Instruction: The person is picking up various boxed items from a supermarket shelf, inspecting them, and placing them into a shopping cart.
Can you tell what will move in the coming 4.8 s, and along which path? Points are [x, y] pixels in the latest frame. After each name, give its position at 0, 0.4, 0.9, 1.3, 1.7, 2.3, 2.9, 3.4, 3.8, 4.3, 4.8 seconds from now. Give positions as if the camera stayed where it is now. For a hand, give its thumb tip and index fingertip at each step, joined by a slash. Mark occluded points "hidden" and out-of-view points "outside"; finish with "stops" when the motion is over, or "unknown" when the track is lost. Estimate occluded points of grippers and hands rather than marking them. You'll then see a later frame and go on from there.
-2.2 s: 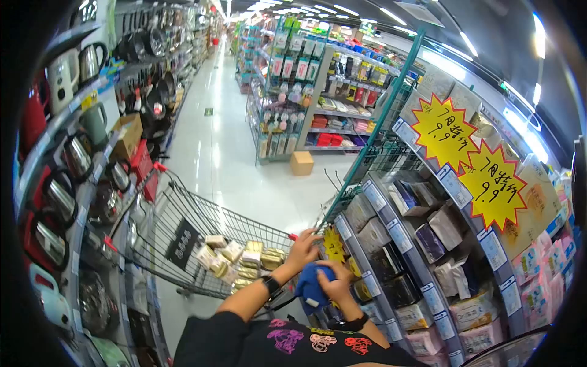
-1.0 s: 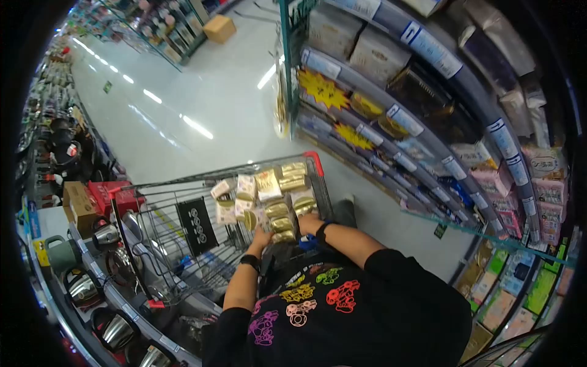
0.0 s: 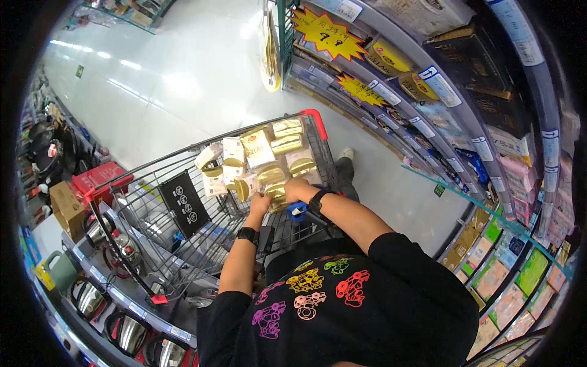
blue cloth: [297, 211] [313, 222] [384, 262] [411, 268] [390, 311] [438, 320] [462, 284] [437, 236] [422, 228] [399, 220] [492, 168]
gold and purple packet: [276, 194] [276, 203] [325, 248] [305, 223] [307, 241] [366, 309] [401, 300] [395, 216] [367, 175] [416, 184] [505, 203]
left hand: [272, 195]/[265, 197] [265, 207]/[254, 201] [317, 277]/[306, 263] [320, 252]/[272, 191] [344, 271]/[322, 223] outside/[426, 258] outside/[431, 258] [367, 242]/[410, 182] [360, 165]/[389, 155] [385, 157]/[403, 137] [497, 196]/[498, 117]
right hand: [292, 199]/[295, 196] [293, 215]/[293, 201] [373, 255]/[364, 236] [445, 252]/[446, 216] [365, 306]/[429, 311] [422, 308]/[465, 329] [456, 274]/[499, 276] [430, 227]/[460, 194] [428, 203]/[444, 184] [445, 230]/[493, 175] [515, 228]/[556, 156]

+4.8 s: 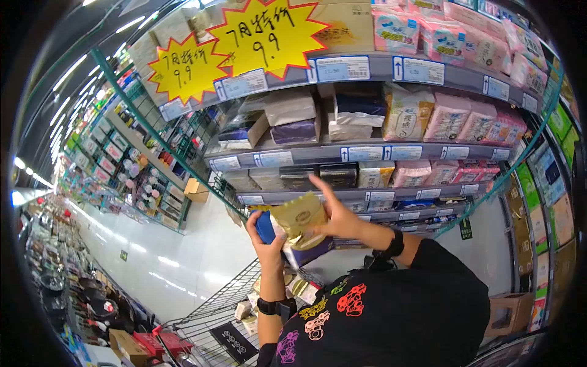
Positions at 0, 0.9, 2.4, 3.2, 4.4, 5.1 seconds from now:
blue cloth: [266, 228] [261, 211] [261, 246] [310, 310] [329, 323] [316, 320]
gold and purple packet: [304, 228] [239, 141] [235, 123] stops
left hand: [284, 231]/[259, 214] [267, 197]/[208, 167] [250, 225]/[245, 219] [296, 314]/[291, 319] [300, 310]/[303, 315] [287, 322]/[286, 324]
right hand: [309, 230]/[313, 176] [248, 135]/[238, 136] [257, 254]/[240, 221] [314, 312]/[307, 307] [325, 319]/[317, 309] [312, 319]/[298, 316]

